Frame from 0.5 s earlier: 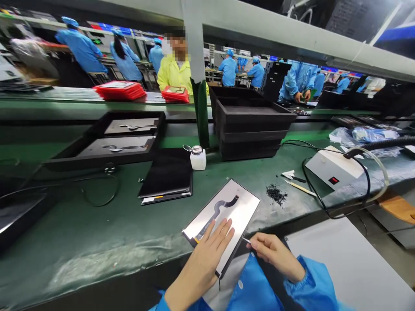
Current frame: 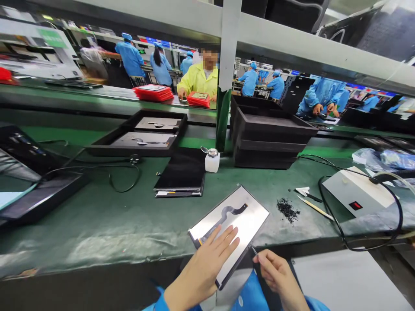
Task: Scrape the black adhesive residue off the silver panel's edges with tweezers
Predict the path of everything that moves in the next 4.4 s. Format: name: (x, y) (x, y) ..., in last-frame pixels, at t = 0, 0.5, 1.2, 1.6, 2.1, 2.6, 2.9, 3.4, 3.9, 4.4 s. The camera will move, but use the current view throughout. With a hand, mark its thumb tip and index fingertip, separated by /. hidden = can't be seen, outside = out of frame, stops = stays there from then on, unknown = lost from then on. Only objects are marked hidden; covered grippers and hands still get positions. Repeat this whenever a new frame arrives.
metal tweezers: (257, 254) (263, 250) (272, 239) (279, 233) (281, 230) (285, 226) (290, 224) (295, 221) (302, 216) (306, 213)
left hand: (210, 268)/(242, 239) (210, 269)/(241, 238) (211, 271)/(242, 239) (209, 273)/(241, 239) (212, 272)/(242, 240) (211, 273)/(242, 239) (212, 272)/(241, 239) (215, 271)/(242, 239) (213, 272)/(242, 239) (220, 266)/(242, 238)
right hand: (260, 253)/(254, 264) (266, 248)/(258, 258) (275, 237)/(270, 248) (281, 234)/(276, 242) (284, 230)/(280, 239) (287, 226)/(284, 234) (291, 224)/(287, 231) (296, 220)/(292, 228) (303, 216)/(298, 222) (307, 213)/(300, 216)

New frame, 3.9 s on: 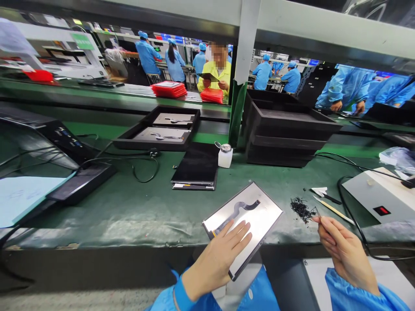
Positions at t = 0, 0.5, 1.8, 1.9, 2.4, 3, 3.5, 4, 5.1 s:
metal tweezers: (320, 217) (324, 215) (340, 206) (340, 205) (345, 200) (351, 198) (357, 194) (361, 192) (254, 273)
left hand: (224, 262)/(254, 235) (231, 258)/(254, 234) (223, 263)/(253, 235) (225, 262)/(253, 234) (228, 262)/(253, 234) (225, 262)/(252, 235) (227, 262)/(252, 236) (223, 264)/(254, 236) (246, 258)/(246, 267)
right hand: (321, 217)/(314, 223) (326, 214)/(316, 217) (340, 205)/(331, 209) (340, 204)/(332, 207) (345, 200)/(336, 202) (349, 198)/(341, 199) (351, 194)/(346, 196) (357, 193)/(350, 194) (253, 276)/(248, 282)

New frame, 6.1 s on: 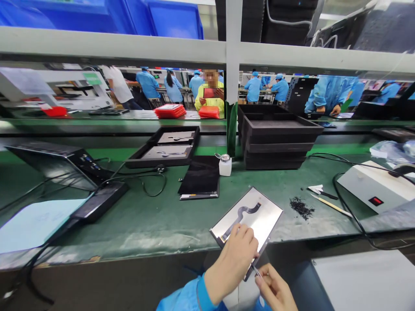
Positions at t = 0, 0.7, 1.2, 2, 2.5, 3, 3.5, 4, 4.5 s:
metal tweezers: (258, 273) (256, 273) (257, 275) (263, 272) (269, 266) (277, 256) (286, 247) (308, 233) (300, 228)
left hand: (257, 247)/(253, 251) (256, 247)/(256, 248) (251, 251)/(258, 235) (235, 259)/(258, 237) (237, 259)/(259, 236) (235, 263)/(258, 236) (235, 264)/(258, 236) (237, 262)/(260, 234) (285, 266)/(289, 225)
right hand: (258, 276)/(258, 285) (259, 275)/(256, 288) (261, 272)/(256, 288) (265, 268)/(260, 286) (272, 261)/(268, 280) (278, 253)/(275, 271) (289, 243)/(283, 261) (309, 230)/(302, 244) (298, 224)/(293, 228)

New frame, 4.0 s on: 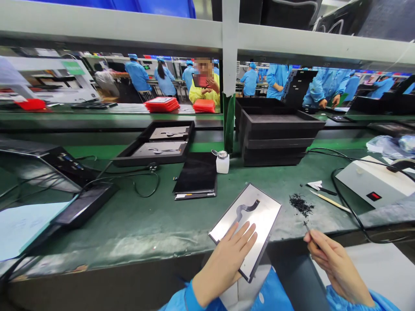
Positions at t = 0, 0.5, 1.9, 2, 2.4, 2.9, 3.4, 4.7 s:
silver display panel with flex cable: (246, 228) (246, 225) (247, 225) (246, 227) (247, 226) (250, 221) stops
metal tweezers: (309, 232) (301, 226) (309, 251) (300, 251) (278, 272) (289, 281) (285, 284) (278, 284)
left hand: (236, 262)/(259, 233) (287, 266)/(290, 224) (258, 279)/(269, 234) (242, 275)/(254, 236) (229, 249)/(252, 230) (238, 253)/(259, 231) (239, 251)/(259, 231) (247, 259)/(273, 253)
right hand: (311, 229)/(303, 242) (299, 223)/(293, 226) (312, 257)/(306, 251) (304, 257)/(297, 251) (277, 273)/(271, 270) (288, 280)/(280, 280) (284, 284)/(276, 279) (278, 279)/(277, 296)

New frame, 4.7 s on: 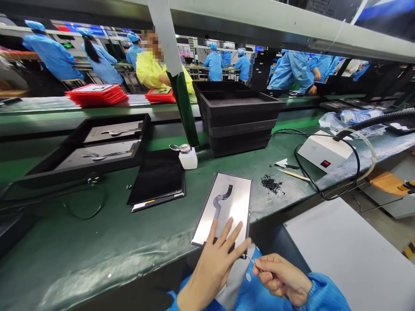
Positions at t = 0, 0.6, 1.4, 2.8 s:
metal tweezers: (255, 263) (256, 263) (252, 267) (261, 255)
left hand: (225, 251)/(249, 237) (223, 250)/(249, 237) (226, 244)/(239, 222) (225, 243)/(241, 220)
right hand: (254, 260)/(256, 274) (251, 259)/(260, 275) (246, 265)/(256, 280) (261, 256)/(256, 258)

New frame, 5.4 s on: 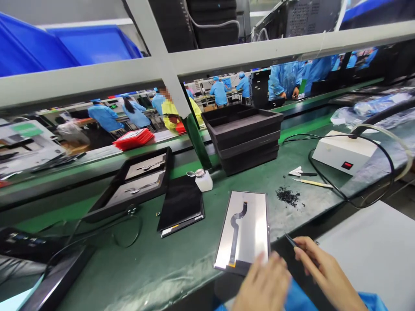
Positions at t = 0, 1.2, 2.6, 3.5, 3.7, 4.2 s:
silver display panel with flex cable: (244, 230) (223, 243) stops
metal tweezers: (294, 244) (258, 267) (255, 275) (256, 270) stops
left hand: (288, 307)/(285, 276) (237, 271)/(238, 248) (223, 280)/(246, 258) (231, 274)/(237, 258) stops
right hand: (295, 248)/(290, 246) (261, 271)/(256, 269) (255, 269)/(252, 280) (256, 274)/(256, 282) (258, 277)/(254, 278) (259, 276)/(252, 275)

